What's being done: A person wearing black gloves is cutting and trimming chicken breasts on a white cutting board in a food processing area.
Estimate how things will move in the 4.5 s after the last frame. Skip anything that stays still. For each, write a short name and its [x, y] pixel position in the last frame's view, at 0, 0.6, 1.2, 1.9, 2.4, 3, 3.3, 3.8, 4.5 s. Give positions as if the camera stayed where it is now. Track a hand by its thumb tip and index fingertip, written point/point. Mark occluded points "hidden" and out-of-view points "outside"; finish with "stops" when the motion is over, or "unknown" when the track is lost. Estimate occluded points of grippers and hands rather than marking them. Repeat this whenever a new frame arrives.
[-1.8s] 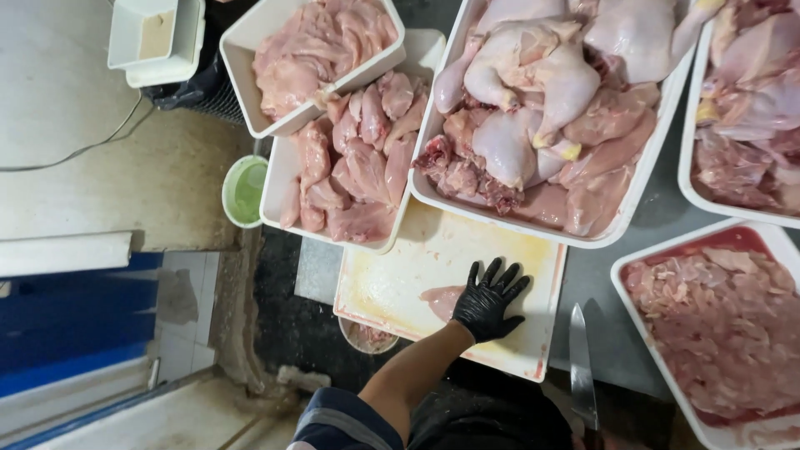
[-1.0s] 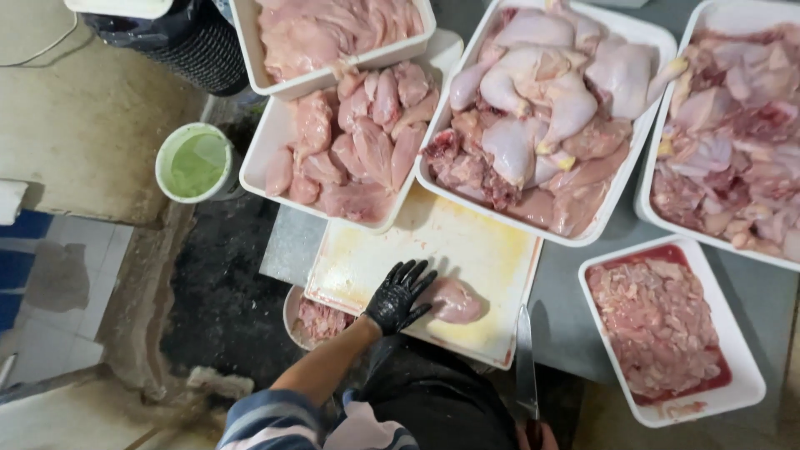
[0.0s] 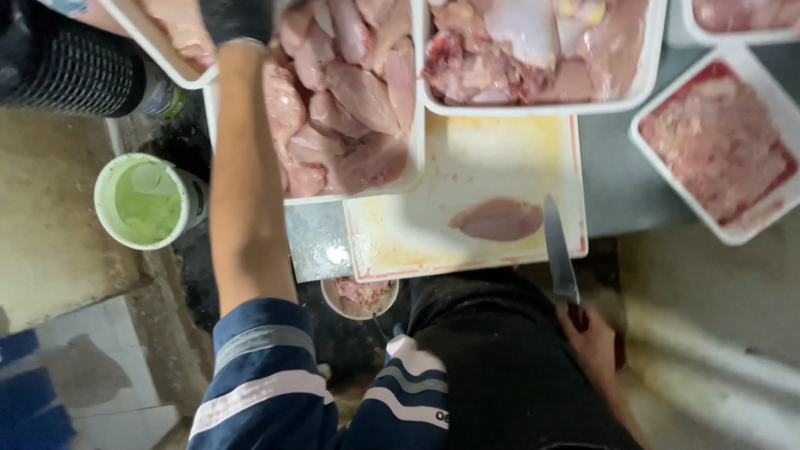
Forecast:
large kitchen knife: [562, 270] [581, 249] [601, 248] [593, 235] [574, 242] [581, 249] [584, 243] [577, 240] [545, 260]
boneless chicken breast: [499, 220] [493, 215] [507, 207] [508, 202] [500, 207] [513, 209] [533, 207] [535, 205] [531, 223]
right hand: [559, 315]/[569, 320] [595, 290]/[591, 292] [628, 282]/[619, 281] [608, 279]/[605, 278] [593, 287]/[593, 286] [599, 287]/[599, 287] [601, 282]/[595, 284] [595, 283]/[587, 288] [549, 282]/[552, 281]

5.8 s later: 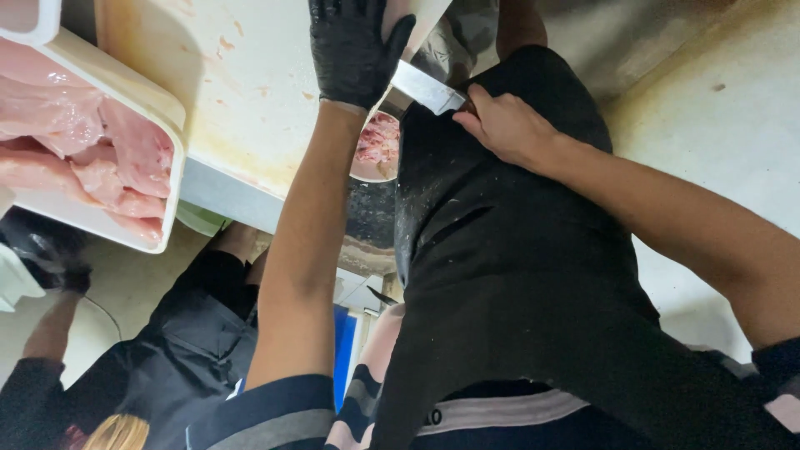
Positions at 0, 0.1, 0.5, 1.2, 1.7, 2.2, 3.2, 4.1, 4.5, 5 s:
large kitchen knife: [431, 93] [432, 100] [448, 121] [393, 71] [480, 18] [461, 1] [467, 55] [428, 85] [448, 110] [448, 53]
boneless chicken breast: [395, 15] [393, 10] outside outside outside outside outside [394, 4] [389, 2] outside
thin chicken slice: hidden hidden hidden [224, 81] [246, 65] stops
thin chicken slice: hidden hidden hidden hidden hidden hidden hidden hidden outside [311, 7]
right hand: [454, 118]/[467, 107] [459, 128]/[471, 119] [488, 145]/[500, 140] [446, 107]/[465, 100] [509, 67]/[518, 81] [480, 46]/[488, 46] [494, 87]/[510, 77] [448, 105]/[462, 100] [483, 136]/[496, 130] [502, 94]/[513, 89]

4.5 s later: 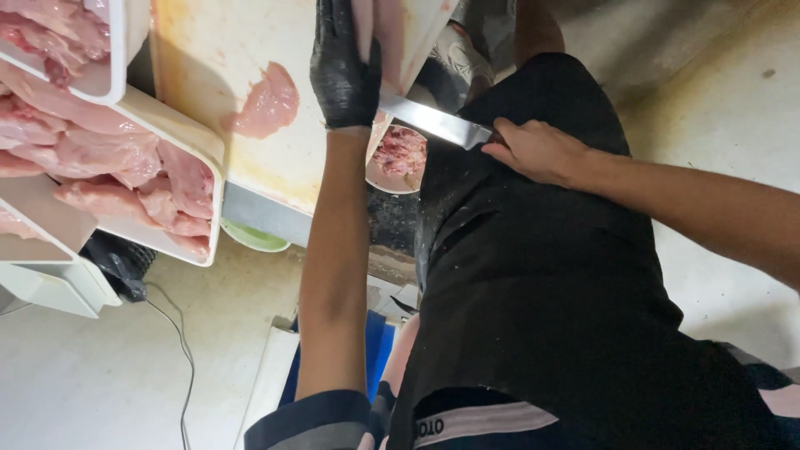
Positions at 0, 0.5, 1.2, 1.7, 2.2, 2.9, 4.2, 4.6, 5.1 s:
large kitchen knife: [450, 127] [443, 77] [415, 113] [441, 147] outside [454, 30] [404, 80] [402, 89] [398, 93]
boneless chicken breast: [388, 35] [373, 34] [371, 34] [371, 34] [383, 33] [365, 18] [375, 16] [375, 29] [384, 44]
thin chicken slice: [364, 27] [323, 45] [299, 74] [218, 144] [246, 98] stops
left hand: [371, 32]/outside [285, 36]/[296, 34] [252, 83]/[260, 84] [229, 162]/[199, 158] [367, 1]/outside [337, 75]/[324, 68] [370, 24]/outside [370, 23]/outside [364, 26]/[331, 1]
right hand: [485, 151]/[500, 143] [497, 111]/[510, 104] [454, 140]/[476, 132] [484, 153]/[501, 142] [522, 41]/[539, 59] [487, 82]/[501, 76] [417, 116]/[423, 115] [411, 118]/[421, 112] [399, 117]/[414, 119]

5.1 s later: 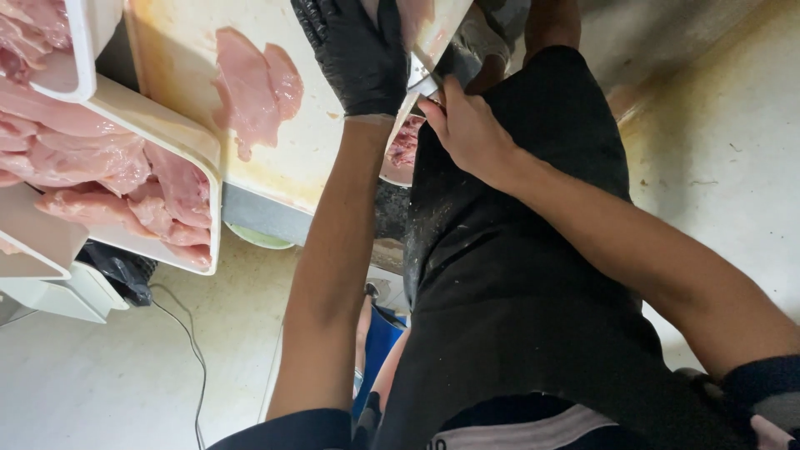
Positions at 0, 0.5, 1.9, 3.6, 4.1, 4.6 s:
large kitchen knife: [421, 77] [430, 96] [470, 40] hidden hidden outside
boneless chicken breast: [408, 18] [412, 38] outside [279, 50] outside hidden
long chicken breast piece: [88, 207] [88, 207] [88, 207] [88, 207] [74, 196] [61, 185]
left hand: outside [376, 1]/[368, 12] [289, 94]/[222, 60] [280, 45]/[206, 22] outside [69, 154]/[67, 199]
right hand: [423, 106]/[440, 107] [447, 125]/[458, 129] [514, 100]/[539, 107] unknown

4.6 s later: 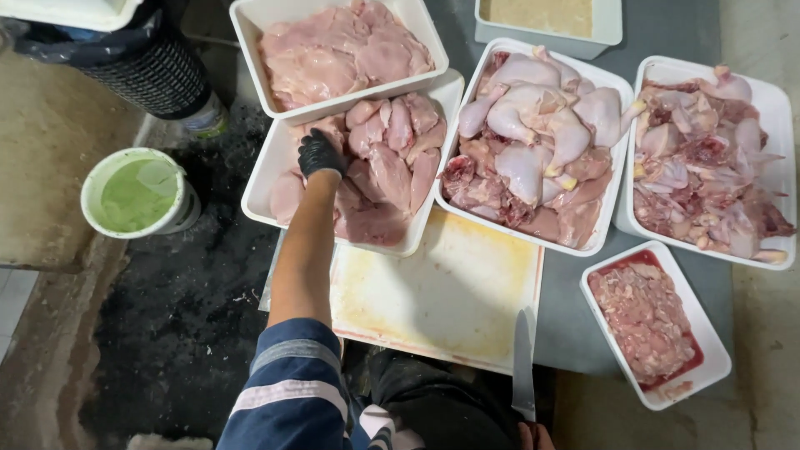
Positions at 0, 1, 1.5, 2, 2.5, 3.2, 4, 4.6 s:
large kitchen knife: [524, 381] [514, 380] [520, 393] [515, 394] [512, 389] [515, 391] [543, 398] [545, 408]
long chicken breast piece: [325, 132] [341, 122] [361, 155] stops
boneless chicken breast: [374, 225] [374, 225] [374, 225] [374, 225] [384, 227] [399, 228] [464, 316] [473, 321]
left hand: [357, 154]/[309, 128] [327, 144]/[328, 126] [323, 197]/[307, 164] [283, 191]/[256, 174] [374, 229]/[370, 208] [386, 232]/[375, 214] [515, 334]/[500, 315] [513, 329]/[505, 290]
right hand: [521, 419]/[521, 427] [520, 420]/[526, 437] [520, 432]/outside [523, 437]/outside [519, 433]/[526, 444] [520, 434]/[523, 445] [546, 442]/outside [550, 449]/outside

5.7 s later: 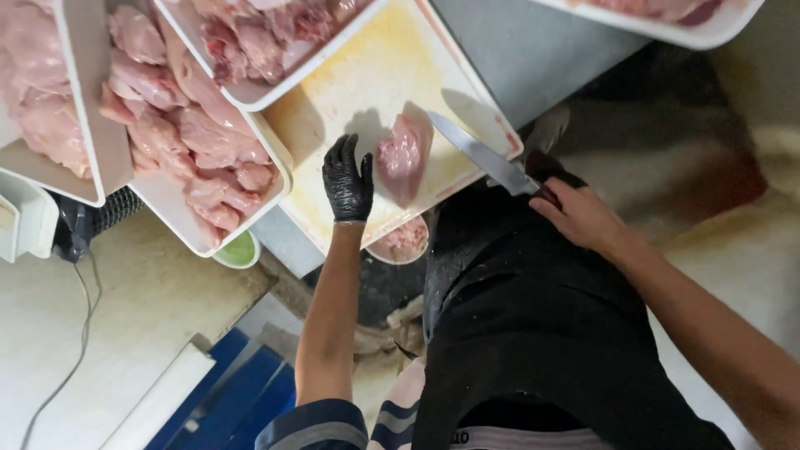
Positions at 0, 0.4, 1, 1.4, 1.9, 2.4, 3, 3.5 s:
large kitchen knife: [499, 167] [491, 175] [460, 175] [456, 203] [449, 224] [445, 232] [433, 253] [453, 208]
boneless chicken breast: [402, 157] [441, 143] [445, 146] [444, 157] [438, 162] [430, 161] [419, 160] [399, 166]
left hand: [367, 155]/[357, 135] [443, 164]/[447, 133] [446, 164]/[448, 131] [445, 164]/[447, 136] [448, 165]/[439, 134] unknown
right hand: [531, 195]/[547, 201] [512, 212]/[520, 221] [461, 195]/[469, 184] [464, 230]/[472, 213] [459, 252]/[467, 249] [460, 261]/[467, 259] [462, 274]/[468, 270] [469, 242]/[478, 246]

